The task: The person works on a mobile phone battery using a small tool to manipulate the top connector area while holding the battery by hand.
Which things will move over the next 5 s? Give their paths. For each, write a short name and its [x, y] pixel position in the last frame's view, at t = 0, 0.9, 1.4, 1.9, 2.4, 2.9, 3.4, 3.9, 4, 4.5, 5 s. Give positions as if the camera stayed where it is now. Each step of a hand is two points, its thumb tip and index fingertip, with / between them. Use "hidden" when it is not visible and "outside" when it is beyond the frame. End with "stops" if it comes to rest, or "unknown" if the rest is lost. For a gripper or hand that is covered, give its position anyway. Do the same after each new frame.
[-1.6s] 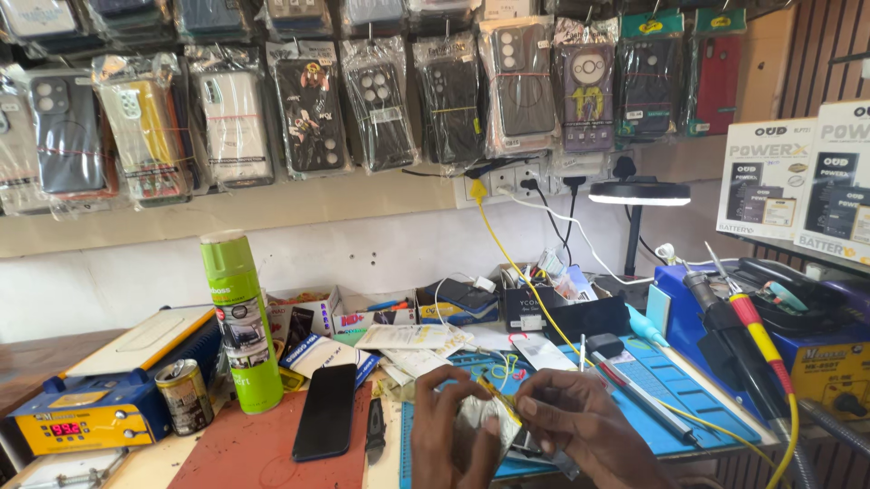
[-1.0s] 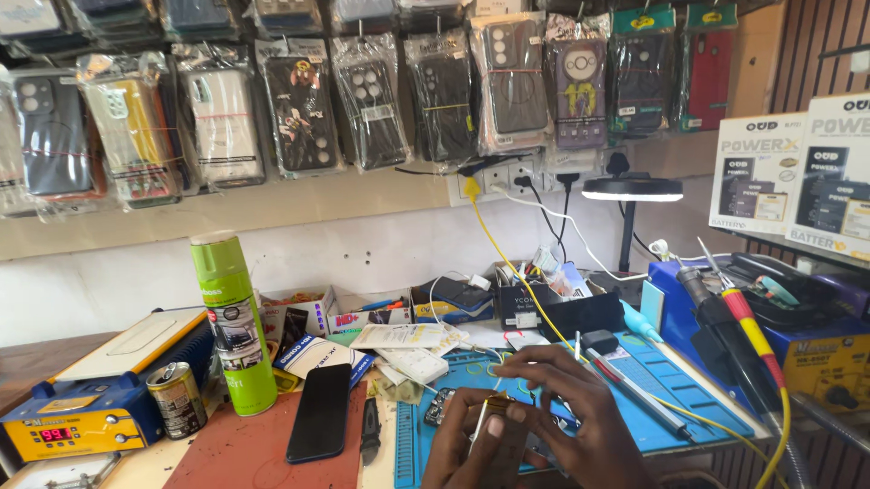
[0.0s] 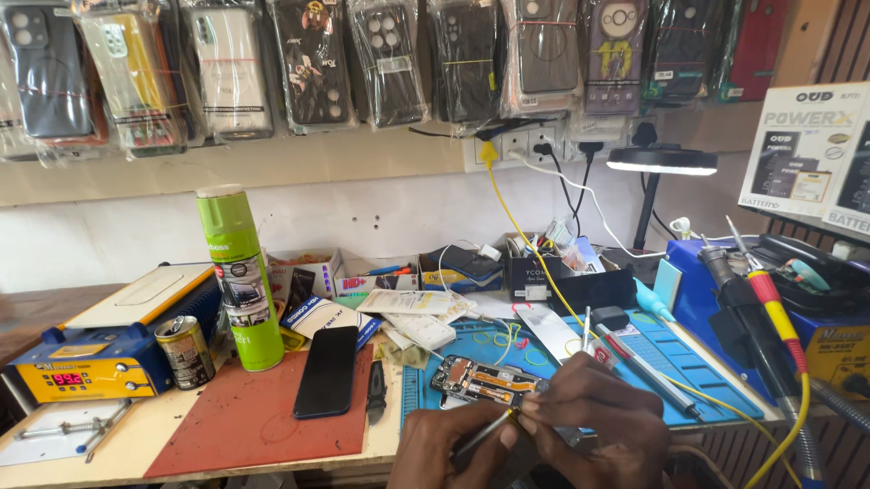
silver phone battery with yellow tape: [495, 443] [507, 452] [487, 441] [469, 379] [495, 379] [436, 359] [442, 369] [470, 379] [472, 381] [475, 386] [468, 411]
left hand: [506, 435]/[512, 415] [503, 437]/[511, 428] [488, 395]/[488, 413] [457, 333]/[462, 354] [482, 350]/[490, 354] [416, 325]/[419, 329] [427, 335]/[438, 335] [456, 345]/[467, 341] [458, 348]/[469, 343] [467, 356]/[471, 343] [456, 367]/[499, 371]
right hand: [526, 418]/[533, 407] [529, 439]/[537, 430] [538, 436]/[541, 432] [511, 361]/[510, 353] [522, 319]/[518, 314] [569, 311]/[580, 294] [531, 359]/[519, 346] [505, 356]/[498, 336] [509, 357]/[502, 336] [516, 372]/[512, 359] [499, 376]/[494, 350]

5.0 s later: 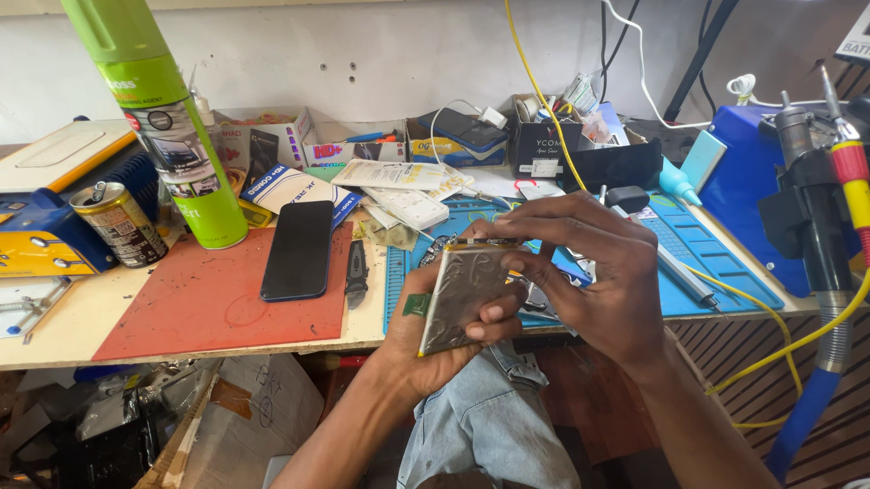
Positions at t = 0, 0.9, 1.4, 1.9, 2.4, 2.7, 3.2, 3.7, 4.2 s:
silver phone battery with yellow tape: [465, 296] [483, 286] [482, 283] [492, 301] [498, 300] [516, 308] [508, 314] [491, 308] [491, 314]
left hand: [452, 245]/[505, 252] [516, 282]/[514, 247] [523, 283]/[507, 260] [508, 301]/[515, 274] [512, 300]/[526, 259] [510, 317]/[531, 270] [514, 322]/[524, 293] [526, 309]/[520, 311] [500, 299]/[508, 282]
right hand: [506, 258]/[504, 226] [530, 265]/[536, 243] [536, 268]/[546, 244] [543, 288]/[545, 267] [546, 280]/[562, 267] [549, 287]/[567, 268] [536, 290]/[554, 276] [531, 293]/[552, 281] [549, 310]/[555, 272]

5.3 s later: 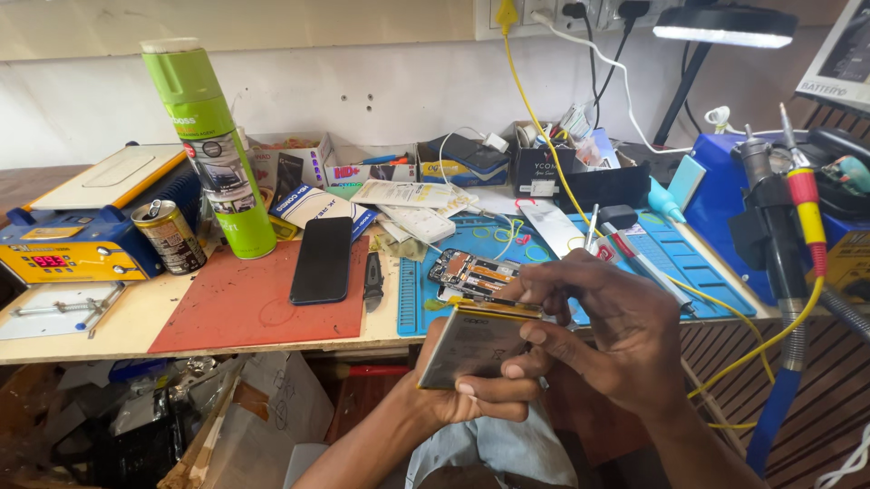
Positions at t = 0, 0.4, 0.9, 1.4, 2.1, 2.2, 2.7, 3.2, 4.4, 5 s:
silver phone battery with yellow tape: [477, 349] [478, 361] [481, 370] [486, 289] [450, 267] [451, 266] [478, 153] [468, 184] [462, 214] [477, 255]
left hand: [496, 282]/[522, 336] [500, 298]/[540, 327] [498, 312]/[528, 331] [474, 261]/[480, 252] [440, 237]/[445, 237] [437, 236]/[444, 233] [456, 125]/[456, 122] [462, 154]/[464, 162] [473, 208]/[438, 186] [474, 221]/[473, 221]
right hand: [527, 330]/[531, 273] [526, 348]/[542, 292] [532, 349]/[543, 313] [532, 255]/[528, 224] [570, 267]/[571, 242] [572, 247]/[575, 219] [516, 129]/[521, 144] [491, 151]/[492, 168] [482, 186]/[485, 190] [522, 275]/[498, 194]

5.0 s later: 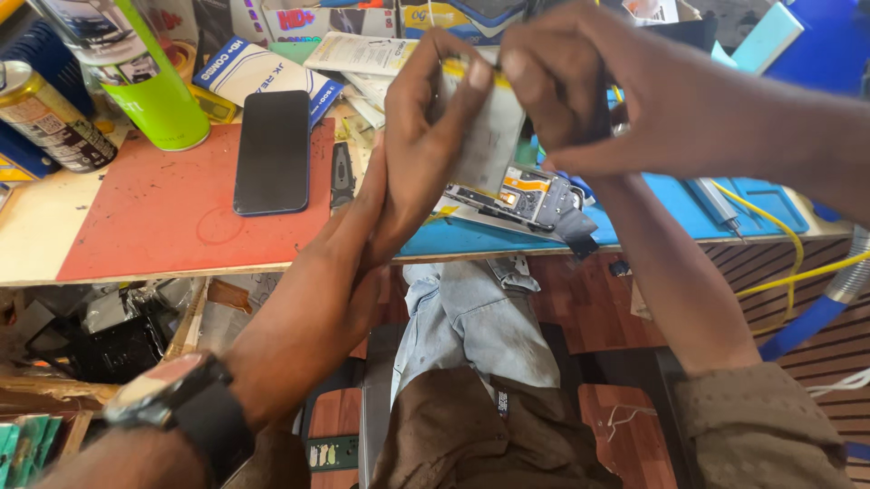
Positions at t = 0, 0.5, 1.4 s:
silver phone battery with yellow tape: [483, 130] [489, 169] [479, 168]
left hand: [483, 69]/[480, 70] [504, 124]/[491, 121] [496, 124]/[482, 130]
right hand: [551, 164]/[528, 14] [520, 104]/[533, 108] [515, 100]/[532, 130]

